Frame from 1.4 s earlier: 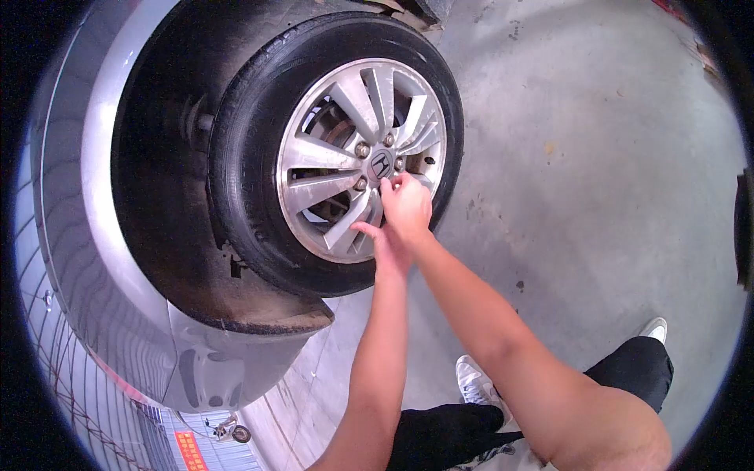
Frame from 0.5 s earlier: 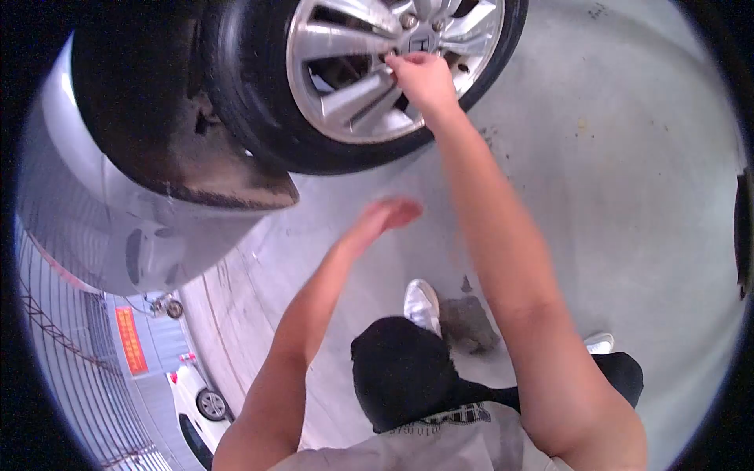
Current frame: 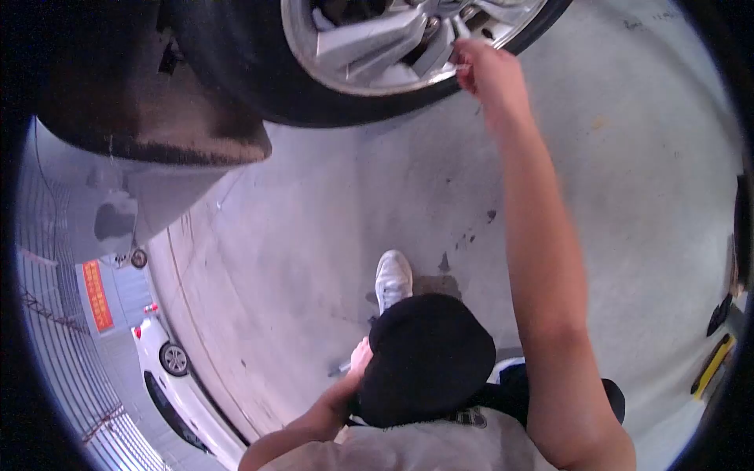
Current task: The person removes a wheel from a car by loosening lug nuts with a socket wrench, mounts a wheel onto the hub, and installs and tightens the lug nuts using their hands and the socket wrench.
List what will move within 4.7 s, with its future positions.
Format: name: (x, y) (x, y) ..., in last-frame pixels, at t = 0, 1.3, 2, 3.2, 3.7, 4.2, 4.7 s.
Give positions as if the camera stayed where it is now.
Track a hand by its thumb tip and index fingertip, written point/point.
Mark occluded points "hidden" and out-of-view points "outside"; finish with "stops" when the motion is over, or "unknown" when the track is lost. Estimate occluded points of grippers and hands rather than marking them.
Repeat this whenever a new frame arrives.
ratchet wrench with black socket: hidden (472, 132) (444, 120) (441, 89) (439, 90) (423, 87) (488, 88)
metal extension handle with black tip: (342, 367) hidden (422, 246) stops
left hand: (383, 358)/(380, 349) (452, 160)/(424, 164) (434, 215)/(417, 204) (427, 117)/(419, 120) (430, 112)/(413, 121) (405, 114)/(374, 130) (474, 108)/(455, 114)
right hand: (462, 39)/(452, 50) (500, 80)/(503, 75) (463, 55)/(470, 56) (433, 42)/(462, 37) (438, 35)/(460, 38) (438, 29)/(449, 48) (502, 30)/(518, 36)

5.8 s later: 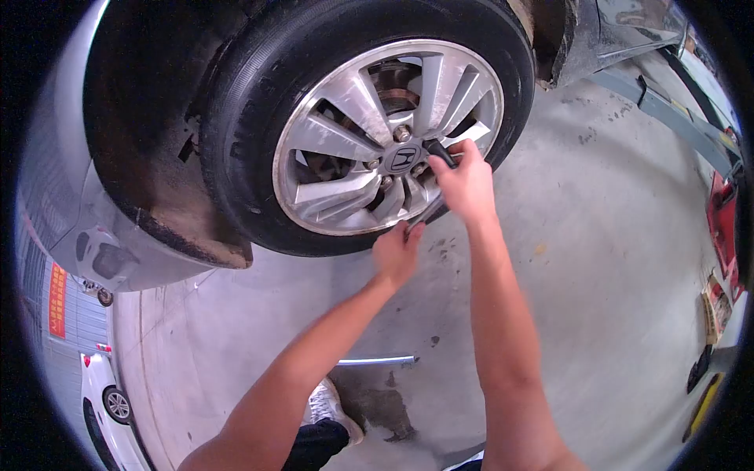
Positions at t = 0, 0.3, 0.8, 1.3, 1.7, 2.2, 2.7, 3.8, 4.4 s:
ratchet wrench with black socket: (426, 212) (426, 213) (427, 214) (433, 209) (419, 200) (408, 186) (416, 185) (417, 200) (428, 206)
left hand: (422, 224)/(408, 235) (414, 226)/(396, 238) (421, 226)/(408, 236) (427, 224)/(413, 232) (405, 218)/(387, 227) (396, 195)/(366, 196) (410, 192)/(379, 190) (396, 210)/(374, 240) (408, 220)/(396, 240)
right hand: (434, 160)/(452, 154) (438, 157)/(454, 155) (438, 164)/(452, 154) (440, 151)/(451, 156) (438, 138)/(440, 148) (449, 147)/(439, 152) (440, 147)/(438, 155) (434, 149)/(444, 154) (442, 161)/(454, 167)

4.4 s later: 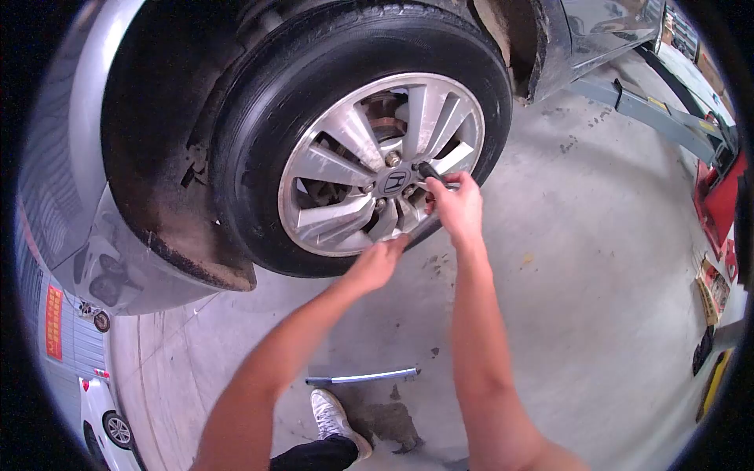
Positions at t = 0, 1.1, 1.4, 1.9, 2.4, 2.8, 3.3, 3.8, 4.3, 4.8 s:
ratchet wrench with black socket: (419, 224) (372, 214) (398, 223) (389, 219) (367, 210) (384, 228) (399, 229) (375, 219) (368, 210) (382, 221)
left hand: (403, 238)/(392, 258) (351, 233)/(336, 230) (401, 238)/(389, 236) (380, 241)/(374, 238) (363, 222)/(351, 206) (383, 244)/(371, 243) (398, 243)/(391, 245) (362, 239)/(353, 234) (365, 221)/(344, 209) (377, 237)/(361, 234)
right hand: (430, 181)/(442, 186) (397, 164)/(408, 173) (394, 172)/(414, 168) (395, 175)/(398, 179) (403, 168)/(411, 174) (400, 170)/(416, 171) (396, 177)/(415, 173) (395, 171)/(411, 173) (395, 162)/(394, 172) (407, 168)/(413, 178)

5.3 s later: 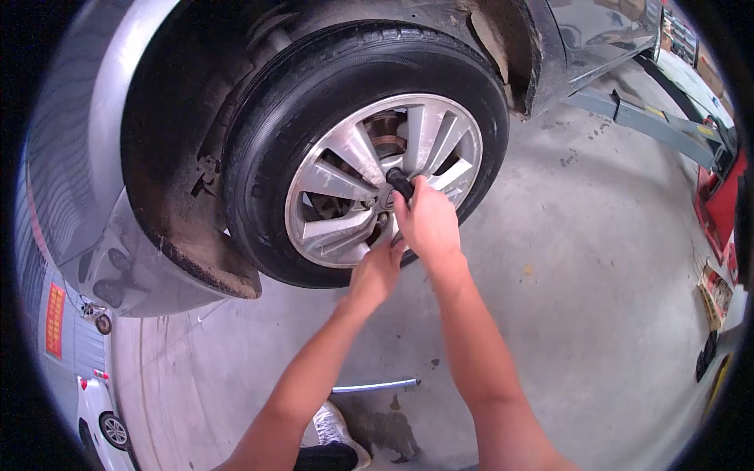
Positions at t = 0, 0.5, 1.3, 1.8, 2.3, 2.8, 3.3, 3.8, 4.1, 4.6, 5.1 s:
ratchet wrench with black socket: (397, 238) (376, 231) (400, 242) (386, 231) (378, 226) (399, 266) (367, 258) (367, 260) (364, 261) (369, 258) (358, 255)
left hand: (398, 243)/(391, 240) (375, 236)/(362, 237) (401, 246)/(400, 244) (377, 247)/(363, 267) (361, 232)/(325, 265) (388, 278)/(385, 298) (361, 270)/(361, 284) (362, 278)/(360, 280) (358, 278)/(352, 276) (369, 273)/(363, 272) (348, 274)/(341, 271)
right hand: (394, 199)/(417, 195) (393, 189)/(418, 192) (399, 200)/(418, 192) (397, 188)/(407, 192) (399, 181)/(396, 194) (393, 226)/(405, 220) (370, 215)/(387, 212) (368, 220)/(388, 215) (370, 217)/(384, 216) (373, 212)/(391, 211) (371, 210)/(367, 224)

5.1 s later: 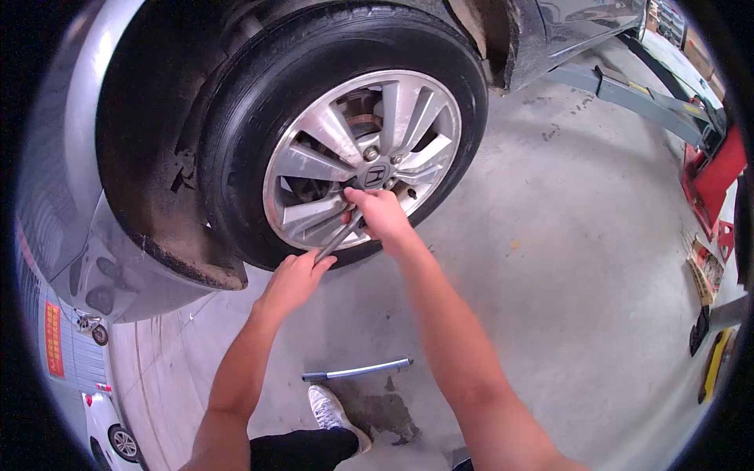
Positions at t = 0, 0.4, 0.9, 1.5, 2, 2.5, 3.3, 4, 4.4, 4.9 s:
ratchet wrench with black socket: (339, 237) (396, 253) (402, 242) (383, 239) (379, 232) (391, 238) (379, 235) (394, 240) (417, 275) (451, 275)
metal extension handle with black tip: (358, 371) (358, 371) (358, 371) (358, 371) (358, 371) (358, 371) (358, 371) (358, 371) (356, 370) (361, 324)
left hand: (330, 257)/(324, 255) (388, 269)/(380, 271) (407, 247)/(403, 251) (376, 253)/(360, 263) (372, 246)/(353, 253) (384, 250)/(382, 253) (366, 251)/(353, 268) (375, 261)/(366, 267) (383, 371)/(375, 359) (374, 320)/(367, 324)
right hand: (349, 190)/(347, 205) (403, 209)/(405, 216) (394, 203)/(408, 206) (400, 189)/(396, 209) (394, 183)/(393, 203) (388, 204)/(407, 196) (389, 190)/(401, 195) (401, 201)/(414, 205) (441, 227)/(442, 239) (489, 225)/(493, 234)

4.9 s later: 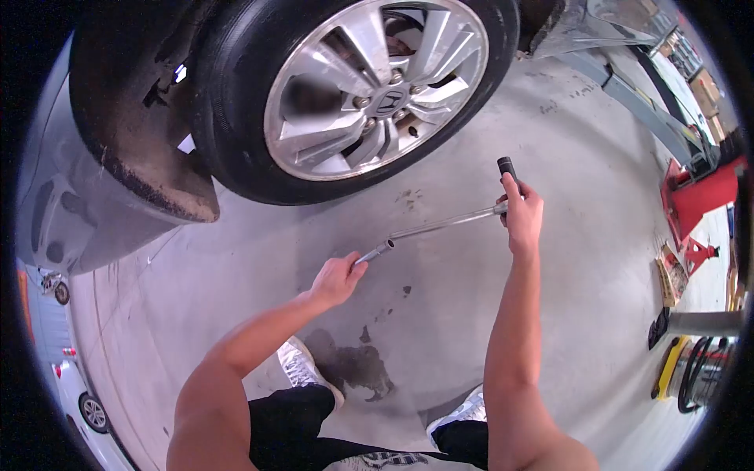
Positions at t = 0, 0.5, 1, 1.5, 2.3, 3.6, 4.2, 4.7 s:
ratchet wrench with black socket: (457, 220) (467, 235) (322, 341) hidden hidden hidden (97, 32) outside
metal extension handle with black tip: (349, 266) (350, 281) (200, 376) hidden hidden hidden (95, 37) outside
left hand: (366, 263)/(355, 267) (375, 269)/(364, 274) (292, 368)/(275, 365) unknown
right hand: (506, 174)/(504, 185) (507, 178)/(506, 188) (344, 271)/(371, 270) unknown

